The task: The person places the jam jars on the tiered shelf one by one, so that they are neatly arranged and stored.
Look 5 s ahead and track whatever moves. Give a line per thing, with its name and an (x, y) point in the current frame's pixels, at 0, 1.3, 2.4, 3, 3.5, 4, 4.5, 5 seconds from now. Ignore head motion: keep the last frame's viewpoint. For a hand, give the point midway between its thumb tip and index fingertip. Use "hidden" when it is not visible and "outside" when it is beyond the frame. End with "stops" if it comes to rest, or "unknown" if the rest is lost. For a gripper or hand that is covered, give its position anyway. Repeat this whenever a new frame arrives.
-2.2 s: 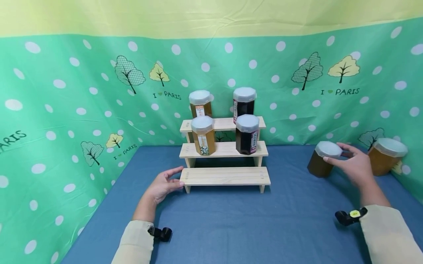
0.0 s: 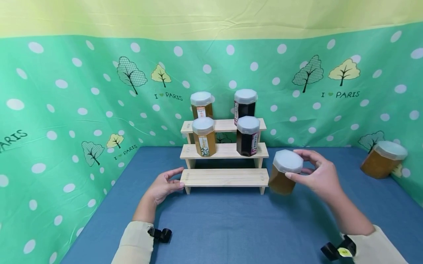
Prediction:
dark amber jam jar: (285, 172) (231, 171) (206, 166) stops
right hand: (289, 162) (231, 163) (204, 157) (204, 158) (215, 164) (234, 164) (256, 159) (276, 154)

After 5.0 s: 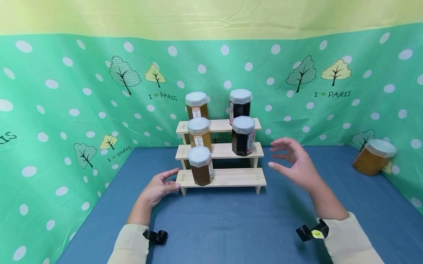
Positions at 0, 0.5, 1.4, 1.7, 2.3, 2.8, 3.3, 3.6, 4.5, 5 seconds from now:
right hand: (271, 154) (295, 148) (337, 152) (351, 153) (376, 157) (389, 160) (390, 156) (390, 155) (388, 150) (379, 152)

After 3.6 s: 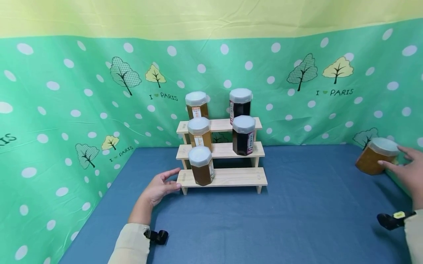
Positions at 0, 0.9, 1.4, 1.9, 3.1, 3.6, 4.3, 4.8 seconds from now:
golden orange jam jar: (377, 156) (376, 156) (367, 157) (357, 161) (341, 167) (329, 168) (318, 168) (311, 168)
right hand: (394, 154) (392, 149) (383, 151) (371, 154) (353, 160) (339, 160) (329, 160) (324, 158)

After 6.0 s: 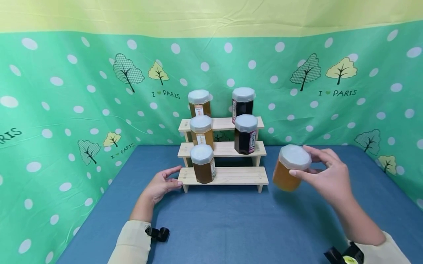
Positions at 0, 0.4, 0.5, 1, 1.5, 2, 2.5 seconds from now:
golden orange jam jar: (291, 168) (279, 169) (276, 168) (264, 169) (256, 169) (250, 165) hidden
right hand: (297, 158) (284, 159) (281, 159) (268, 160) (258, 160) (251, 156) unknown

